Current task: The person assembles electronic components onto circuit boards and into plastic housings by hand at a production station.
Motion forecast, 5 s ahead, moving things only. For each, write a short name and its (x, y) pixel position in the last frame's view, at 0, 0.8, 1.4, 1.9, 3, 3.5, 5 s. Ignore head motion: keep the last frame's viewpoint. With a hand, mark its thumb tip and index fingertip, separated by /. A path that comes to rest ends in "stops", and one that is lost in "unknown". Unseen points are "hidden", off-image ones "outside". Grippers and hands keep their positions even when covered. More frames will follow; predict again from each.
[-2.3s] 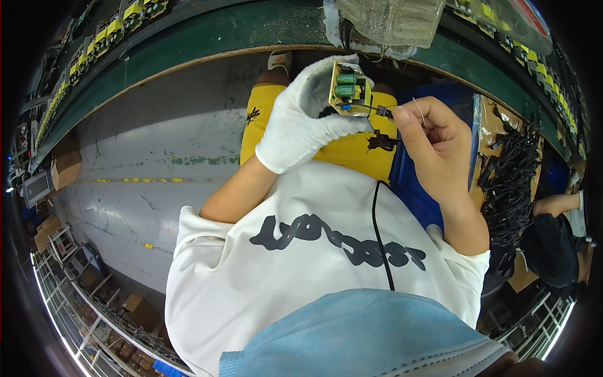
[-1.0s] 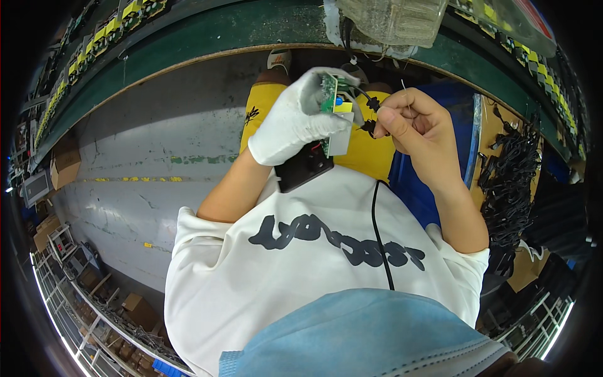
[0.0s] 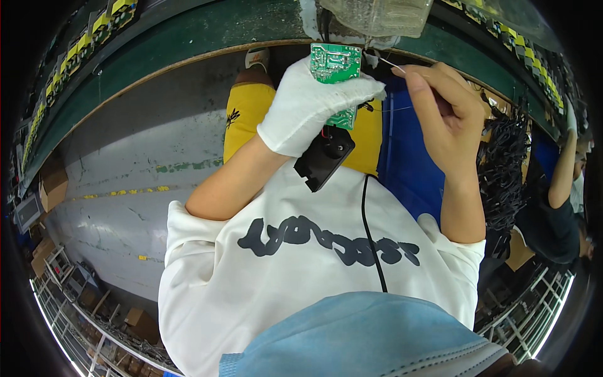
circuit board with black plug housing: (336, 87) (342, 83) (342, 83) (339, 79) (342, 78) (312, 95) hidden
bundled black cable: (367, 104) hidden hidden (366, 101) hidden (343, 119) hidden
thin silver solder wire: (392, 65) (389, 57) (384, 56) (387, 63) (390, 54) (398, 133) hidden
left hand: (376, 89)/(372, 81) (385, 86)/(377, 77) (385, 89)/(374, 76) (380, 81)/(376, 75) (382, 77)/(378, 72) (350, 102)/(341, 84) unknown
right hand: (407, 79)/(402, 76) (399, 70)/(400, 64) (393, 69)/(394, 64) (407, 79)/(409, 72) (397, 66)/(398, 59) (404, 130)/(398, 129) (342, 120)/(343, 140)

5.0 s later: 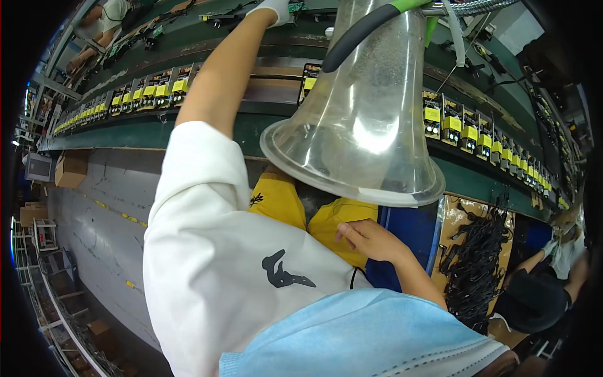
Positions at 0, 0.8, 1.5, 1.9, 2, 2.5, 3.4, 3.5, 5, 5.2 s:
circuit board with black plug housing: hidden (215, 96) (344, 235) (336, 235) (334, 238) (299, 221) (311, 224) (310, 224) (338, 210) (340, 209)
left hand: (290, 16)/(287, 5) (215, 119)/(231, 64) (337, 262)/(336, 216) (327, 251)/(324, 218) (324, 252)/(323, 216) (288, 234)/(298, 189) (304, 237)/(312, 193) (304, 237)/(310, 194) (339, 225)/(339, 186) (342, 226)/(339, 184)
right hand: (342, 226)/(341, 240) (339, 238)/(335, 247) (339, 255)/(352, 215) (342, 268)/(355, 232) (355, 265)/(366, 233) (476, 203)/(480, 201) (477, 212)/(487, 213) (475, 215)/(486, 215) (366, 228)/(369, 225) (364, 230)/(368, 226)

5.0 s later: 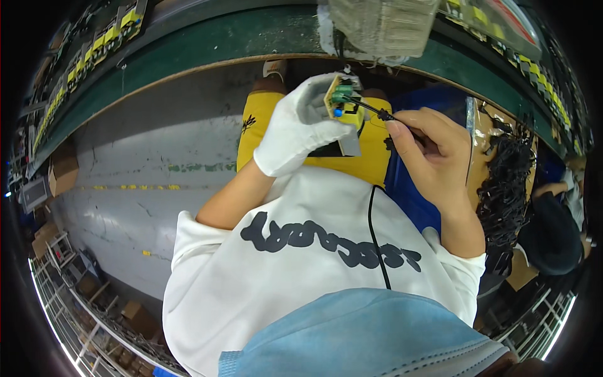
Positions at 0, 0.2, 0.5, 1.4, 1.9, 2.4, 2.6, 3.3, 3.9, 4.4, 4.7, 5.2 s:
circuit board with black plug housing: (346, 109) (348, 107) (349, 108) (326, 137) (324, 128) (334, 107) (348, 102) (353, 96) (356, 95) (353, 96) (357, 92) (356, 90)
bundled black cable: (386, 119) (384, 123) (379, 125) (367, 121) (363, 108) (362, 82) hidden hidden hidden hidden hidden hidden
thin silver solder wire: hidden hidden hidden (400, 115) (398, 112) (417, 85) (403, 88) (387, 73) (420, 74) (399, 81) (398, 77) (392, 72)
left hand: (350, 128)/(341, 78) (355, 130)/(342, 76) (356, 133)/(344, 76) (335, 128)/(361, 105) (331, 118)/(364, 103) (362, 99)/(376, 92) (382, 102)/(389, 100) (388, 99)/(383, 88) (392, 102)/(389, 93) (388, 101)/(385, 93) (389, 94)/(389, 88) (391, 94)/(390, 89)
right hand: (390, 129)/(393, 125) (388, 133)/(393, 126) (385, 135)/(390, 128) (371, 127)/(366, 124) (366, 121)/(363, 120) (408, 96)/(390, 95) (414, 98)/(405, 96) (397, 85)/(396, 78) (420, 92)/(417, 86) (414, 94)/(418, 88) (413, 90)/(415, 85) (405, 84)/(407, 77)

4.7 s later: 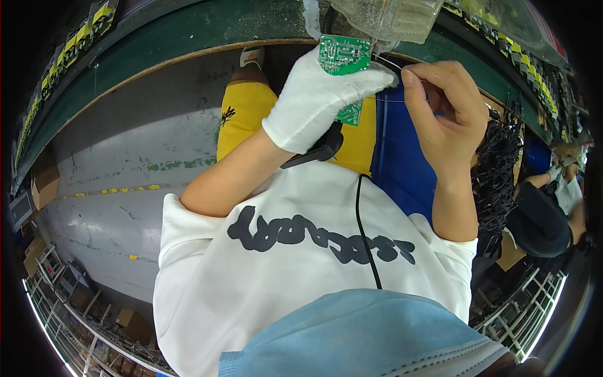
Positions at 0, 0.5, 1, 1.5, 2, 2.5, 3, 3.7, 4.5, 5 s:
circuit board with black plug housing: (346, 78) (346, 77) (346, 78) (272, 96) hidden hidden hidden hidden hidden hidden
circuit board with black plug housing: (104, 15) (104, 15) (104, 15) (104, 15) (104, 15) hidden hidden outside (317, 111) (295, 100)
thin silver solder wire: (391, 63) (386, 57) (408, 70) hidden hidden hidden hidden hidden hidden hidden
left hand: (381, 81)/(380, 75) (384, 81)/(382, 75) (385, 83)/(383, 78) (297, 101)/(300, 70) unknown
right hand: (408, 77)/(410, 71) (399, 70)/(402, 63) (416, 86)/(417, 79) (366, 117)/(372, 122) (341, 129)/(346, 151) (355, 116)/(352, 141) (359, 128)/(359, 133) (347, 125)/(345, 125) (436, 106)/(438, 92) (477, 100)/(482, 96)

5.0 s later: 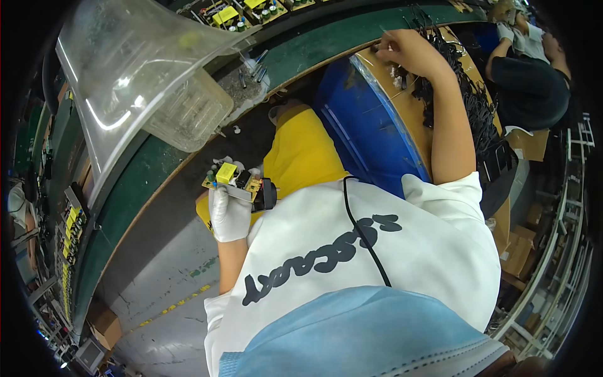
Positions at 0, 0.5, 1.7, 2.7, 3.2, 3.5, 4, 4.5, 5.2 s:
circuit board with black plug housing: (236, 181) (282, 185) (293, 198) (240, 169) (245, 165) (247, 165) (243, 193) (240, 165) (240, 154)
bundled black cable: (398, 68) (476, 12) (273, 155) (270, 171) (285, 193) (281, 181) (260, 161) hidden hidden
thin silver solder wire: hidden hidden hidden (289, 160) (292, 121) (291, 125) (277, 127) (265, 123) (248, 117)
left hand: (217, 191)/(222, 162) (263, 186)/(287, 160) (300, 222)/(294, 172) (254, 192)/(236, 141) (268, 181)/(233, 143) (267, 179)/(237, 144) (243, 194)/(263, 151) (257, 150)/(260, 131) (266, 135)/(252, 127)
right hand: (381, 51)/(383, 43) (468, 17)/(466, 11) (277, 162)/(274, 157) (277, 176)/(270, 163) (276, 161)/(275, 157) (272, 157)/(269, 152) (270, 156)/(267, 158) (278, 115)/(275, 127) (260, 120)/(261, 114)

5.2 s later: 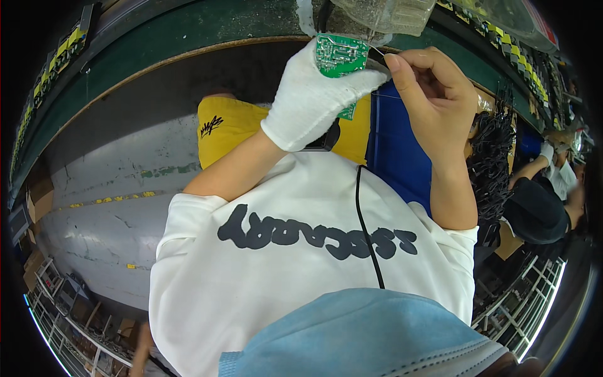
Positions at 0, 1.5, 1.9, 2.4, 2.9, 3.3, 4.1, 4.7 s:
circuit board with black plug housing: (341, 76) (345, 70) (346, 71) (330, 78) (79, 40) hidden hidden hidden
thin silver solder wire: (379, 52) (383, 50) (381, 48) (383, 132) hidden hidden hidden hidden
right hand: (390, 65)/(393, 60) (396, 61)/(401, 57) (392, 57)/(395, 54) (428, 110)/(421, 107) (342, 109)/(343, 121) (345, 121)/(342, 149) (346, 123)/(346, 132) (365, 136)/(363, 133)

